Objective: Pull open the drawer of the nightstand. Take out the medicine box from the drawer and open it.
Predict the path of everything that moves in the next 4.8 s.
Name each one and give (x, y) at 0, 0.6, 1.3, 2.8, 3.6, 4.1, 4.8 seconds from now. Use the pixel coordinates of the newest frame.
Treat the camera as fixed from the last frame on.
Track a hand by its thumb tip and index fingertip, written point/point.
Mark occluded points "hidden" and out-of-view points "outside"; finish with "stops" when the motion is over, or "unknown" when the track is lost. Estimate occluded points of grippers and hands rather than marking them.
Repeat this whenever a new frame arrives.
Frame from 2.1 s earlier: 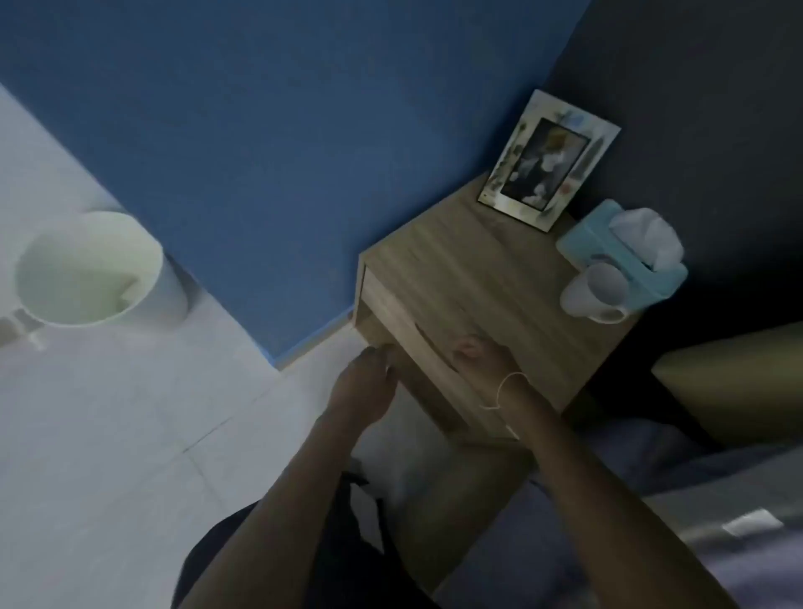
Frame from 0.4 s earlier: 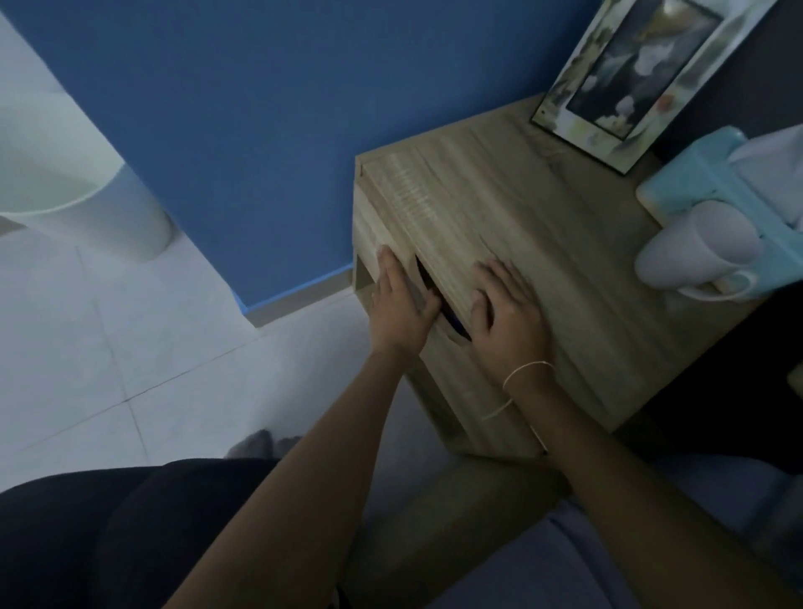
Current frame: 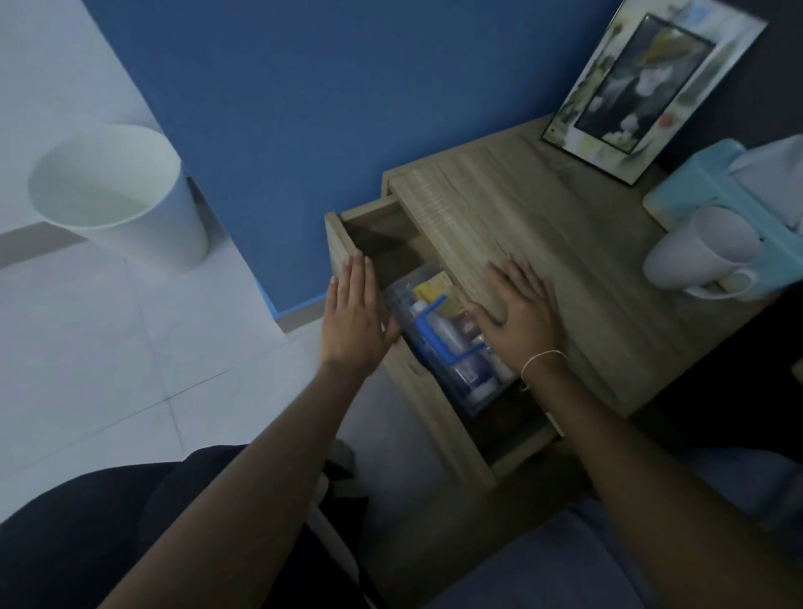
wooden nightstand drawer: (427, 354) (402, 370) (414, 361) stops
clear medicine box with blue handle: (449, 342) (449, 342) (449, 342) (508, 253) (530, 199) (537, 169) (530, 167)
left hand: (397, 311)/(364, 257) (333, 326)/(307, 283) (391, 315)/(374, 271) (493, 209)/(450, 166) (506, 207)/(503, 156) (518, 174)/(510, 124) (518, 181)/(504, 200)
right hand: (471, 303)/(489, 266) (474, 304)/(495, 278) (425, 359)/(442, 324) (524, 330)/(554, 222) (542, 225)/(572, 193) (544, 202)/(577, 162) (549, 221)/(590, 161)

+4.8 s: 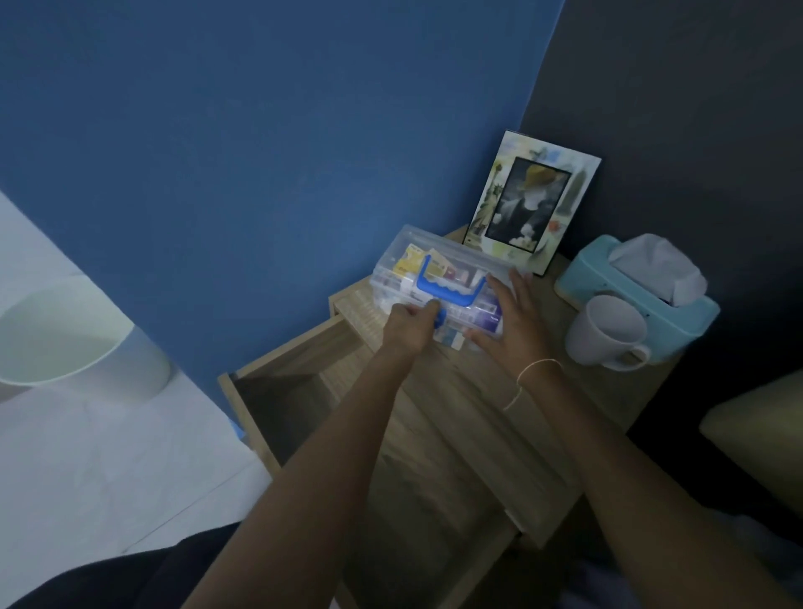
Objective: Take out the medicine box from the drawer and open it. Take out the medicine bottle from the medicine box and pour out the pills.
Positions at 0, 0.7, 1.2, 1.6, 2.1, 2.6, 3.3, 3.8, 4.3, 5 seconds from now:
clear medicine box with blue handle: (445, 286) (445, 298) (458, 298) (452, 303) (457, 311) (448, 310) stops
small clear pill bottle: hidden hidden hidden hidden hidden hidden hidden hidden (468, 369) (491, 451)
round pink bottle cap: hidden hidden hidden hidden hidden hidden hidden hidden (474, 357) (494, 436)
left hand: (436, 302)/(429, 316) (430, 334)/(409, 323) (409, 256)/(387, 208) (411, 260)/(401, 231) (418, 274)/(413, 253) (434, 390)/(436, 361) (463, 291)/(467, 289) (468, 290)/(461, 283) (484, 375)/(480, 345) (510, 459)/(493, 429)
right hand: (469, 330)/(492, 278) (475, 347)/(489, 287) (539, 274)/(560, 256) (485, 271)/(538, 237) (488, 283)/(517, 264) (482, 425)/(514, 390) (496, 399)/(508, 379) (494, 396)/(505, 376) (501, 402)/(497, 392) (513, 436)/(472, 435)

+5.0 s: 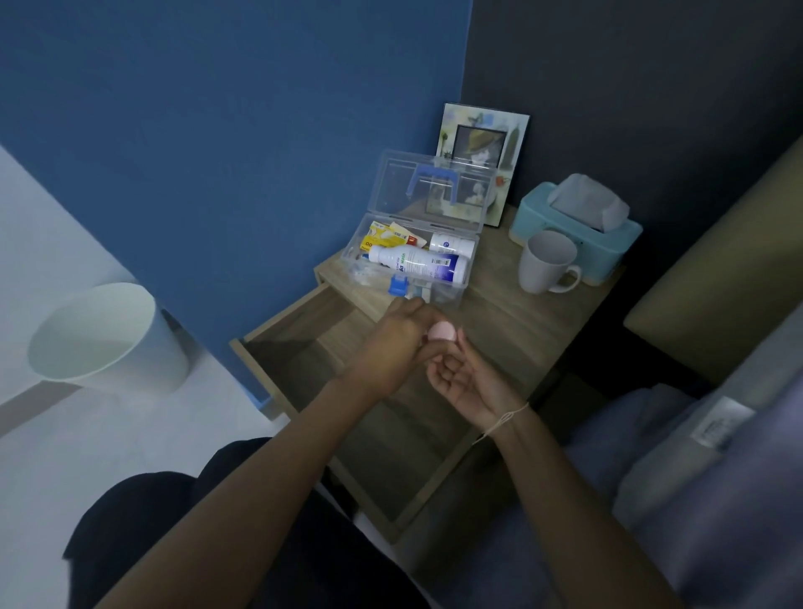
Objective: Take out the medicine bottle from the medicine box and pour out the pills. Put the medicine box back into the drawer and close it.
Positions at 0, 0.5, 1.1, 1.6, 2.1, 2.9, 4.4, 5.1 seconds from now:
small clear pill bottle: (442, 344) (460, 345) (478, 337) (497, 369) stops
round pink bottle cap: (442, 331) (461, 334) (478, 324) (457, 346) (466, 363) stops
white mug: (547, 262) (547, 262) (547, 262) (547, 262) (547, 262) (547, 262) (513, 322) (506, 321)
left hand: (452, 343)/(440, 326) (463, 339)/(474, 330) (487, 329)/(472, 325) (462, 355)/(458, 334) (470, 372)/(464, 348) (442, 334)/(437, 319) (435, 343)/(426, 316) (396, 331)/(387, 306)
right hand: (456, 330)/(428, 336) (470, 334)/(450, 333) (490, 333)/(469, 322) (483, 376)/(493, 360) (481, 387)/(494, 365) (526, 309)/(548, 290) (498, 342)/(542, 319) (461, 319)/(481, 291)

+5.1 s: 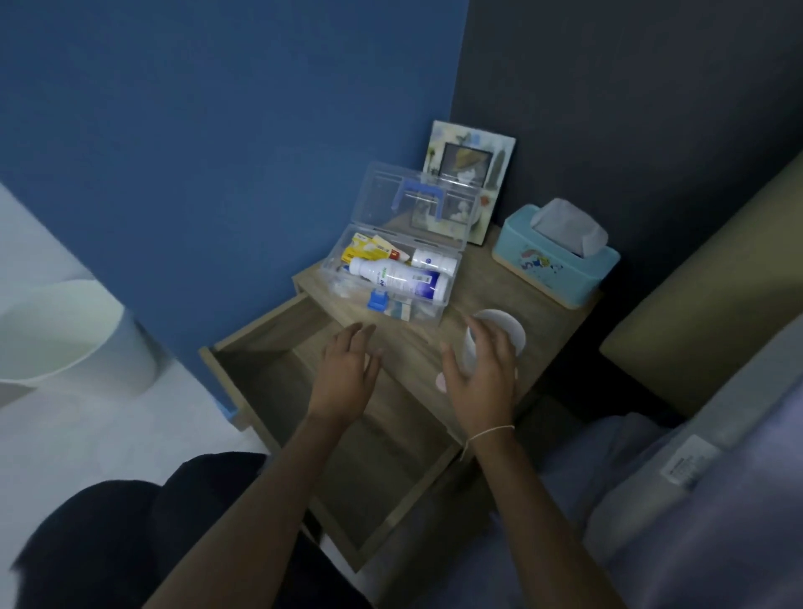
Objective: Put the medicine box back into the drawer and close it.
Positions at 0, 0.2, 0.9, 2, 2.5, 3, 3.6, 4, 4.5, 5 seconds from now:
left hand: (378, 352)/(370, 325) (369, 319)/(362, 293) (368, 222)/(351, 214) (371, 271)/(345, 241) (361, 274)/(316, 259) (383, 304)/(379, 297) (387, 305)/(375, 299) (372, 311)/(372, 296) (385, 293)/(363, 255) (362, 257)/(341, 238)
right hand: (444, 345)/(465, 317) (424, 316)/(438, 283) (440, 231)/(466, 229) (415, 301)/(437, 249) (418, 294)/(438, 249) (419, 298)/(438, 254) (417, 299)/(434, 253) (409, 316)/(431, 258) (392, 305)/(428, 265) (434, 259)/(450, 254)

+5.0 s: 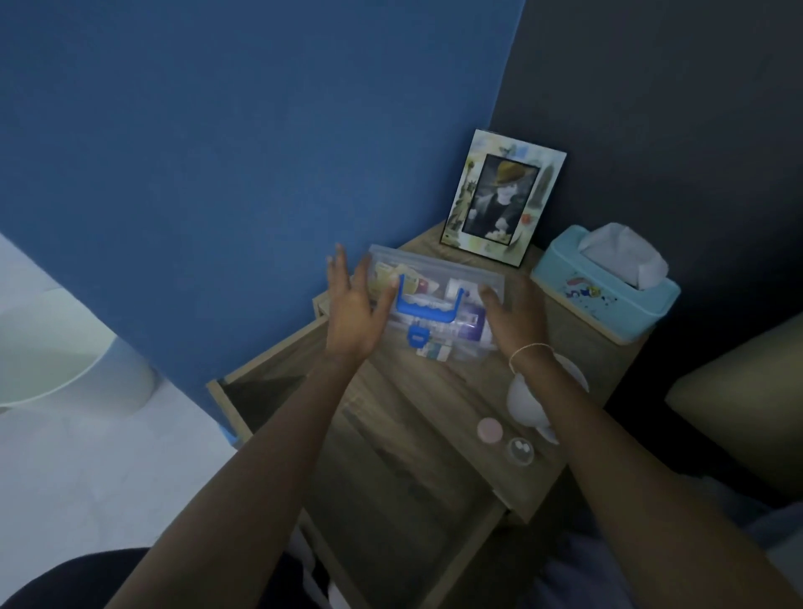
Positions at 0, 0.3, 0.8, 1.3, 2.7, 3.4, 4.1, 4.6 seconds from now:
wooden nightstand drawer: (366, 471) (366, 471) (366, 471) (366, 471) (366, 471) (365, 472) (387, 439) (395, 417)
clear medicine box with blue handle: (430, 303) (428, 302) (379, 333) (329, 431) (342, 444) (351, 457) (351, 457) hidden
left hand: (395, 282)/(369, 256) (384, 266)/(372, 268) (322, 290)/(313, 281) (282, 379)/(273, 353) (341, 432)/(330, 386) (270, 410)/(214, 402) (322, 372)/(318, 361) (351, 379)/(348, 347)
right hand: (479, 286)/(494, 279) (471, 286)/(478, 299) (425, 329)/(423, 335) (352, 467)/(377, 446) (358, 478)/(377, 434) (395, 362)/(396, 335) (399, 355)/(401, 330) (398, 356)/(399, 330)

